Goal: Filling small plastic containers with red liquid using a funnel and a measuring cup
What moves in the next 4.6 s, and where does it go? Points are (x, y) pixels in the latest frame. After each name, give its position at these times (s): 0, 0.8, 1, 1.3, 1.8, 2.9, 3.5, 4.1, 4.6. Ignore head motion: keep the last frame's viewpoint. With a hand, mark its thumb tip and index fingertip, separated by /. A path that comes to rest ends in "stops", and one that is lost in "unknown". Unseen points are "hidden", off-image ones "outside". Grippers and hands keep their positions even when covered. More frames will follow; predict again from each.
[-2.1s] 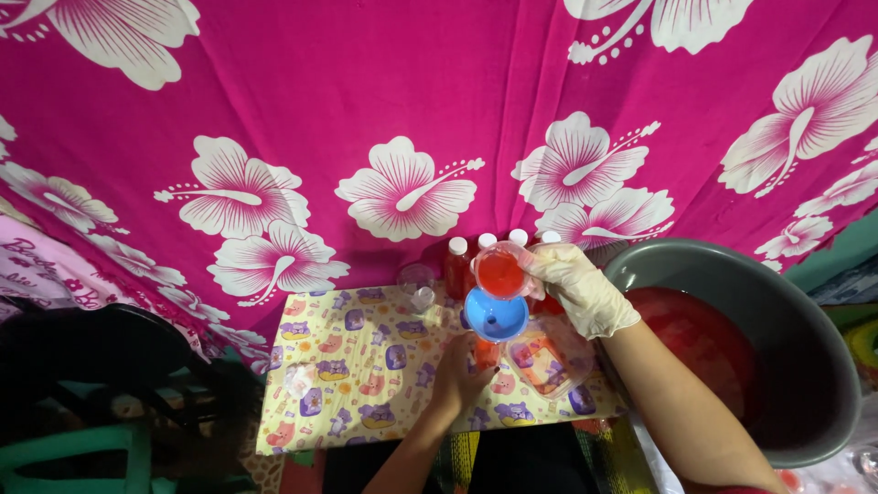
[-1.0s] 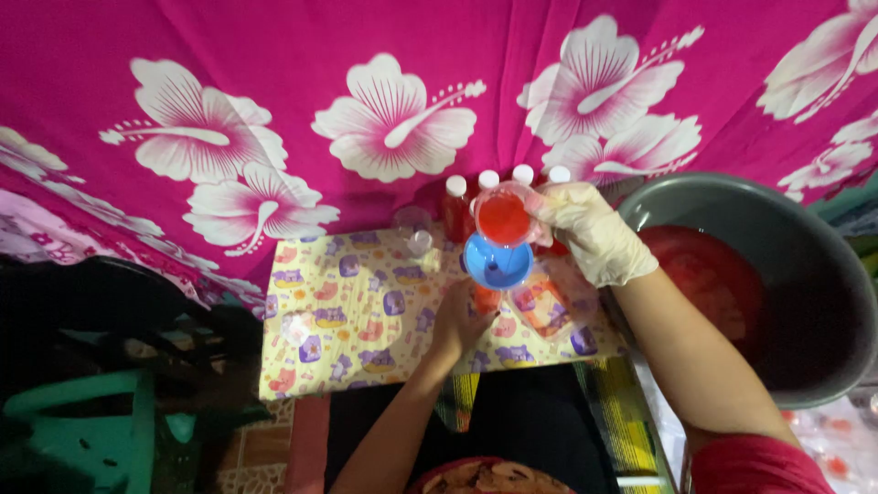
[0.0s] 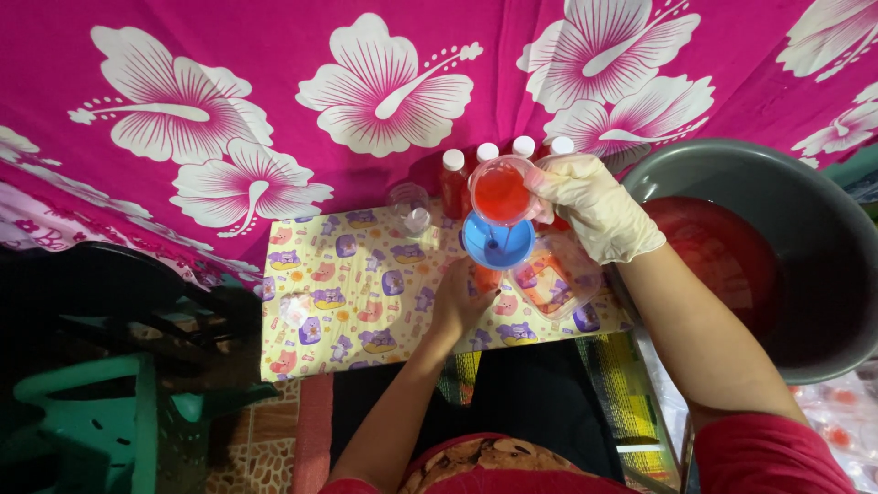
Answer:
clear plastic measuring cup: (503, 191) (501, 192) (502, 193) (500, 194) (500, 195) (516, 174) stops
right hand: (519, 173)/(531, 207) (519, 174)/(531, 205) (518, 172)/(532, 206) (513, 175)/(528, 209) (517, 174)/(529, 206) (536, 156)/(550, 191) (539, 158)/(553, 193) (539, 151)/(549, 189) (537, 151)/(548, 190)

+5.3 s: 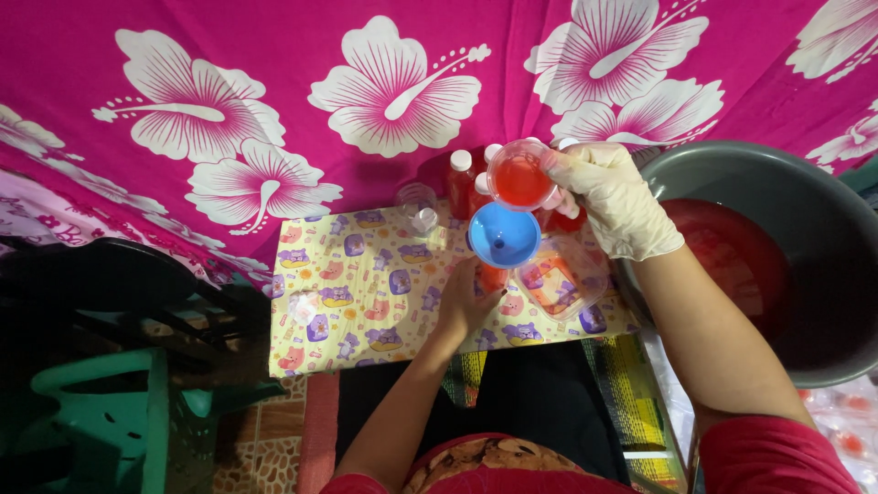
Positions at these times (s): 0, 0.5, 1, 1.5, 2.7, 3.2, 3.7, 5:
clear plastic measuring cup: (523, 176) (522, 188) (522, 187) (522, 187) (515, 185) stops
right hand: (537, 155)/(555, 193) (537, 176)/(549, 195) (532, 170)/(546, 195) stops

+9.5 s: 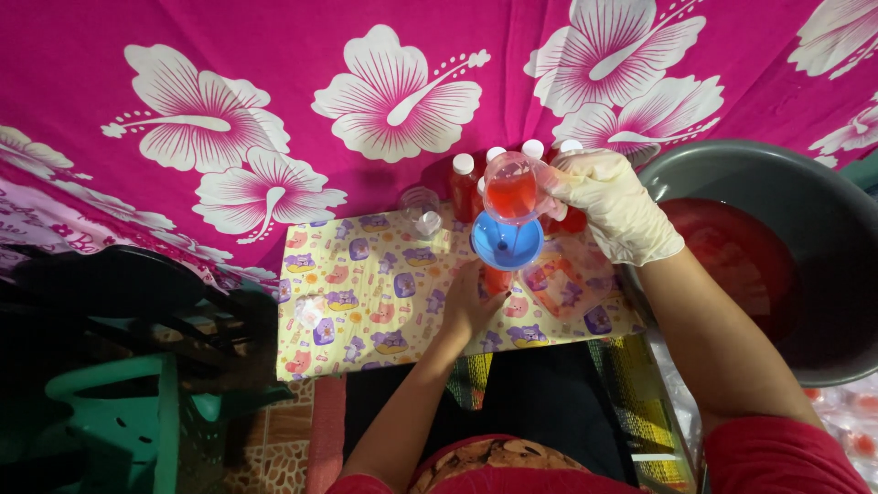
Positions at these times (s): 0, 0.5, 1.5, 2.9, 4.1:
right hand: (530, 169)/(550, 205) (531, 173)/(548, 206) (530, 171)/(547, 204) (539, 190)/(553, 223) (545, 193)/(556, 222)

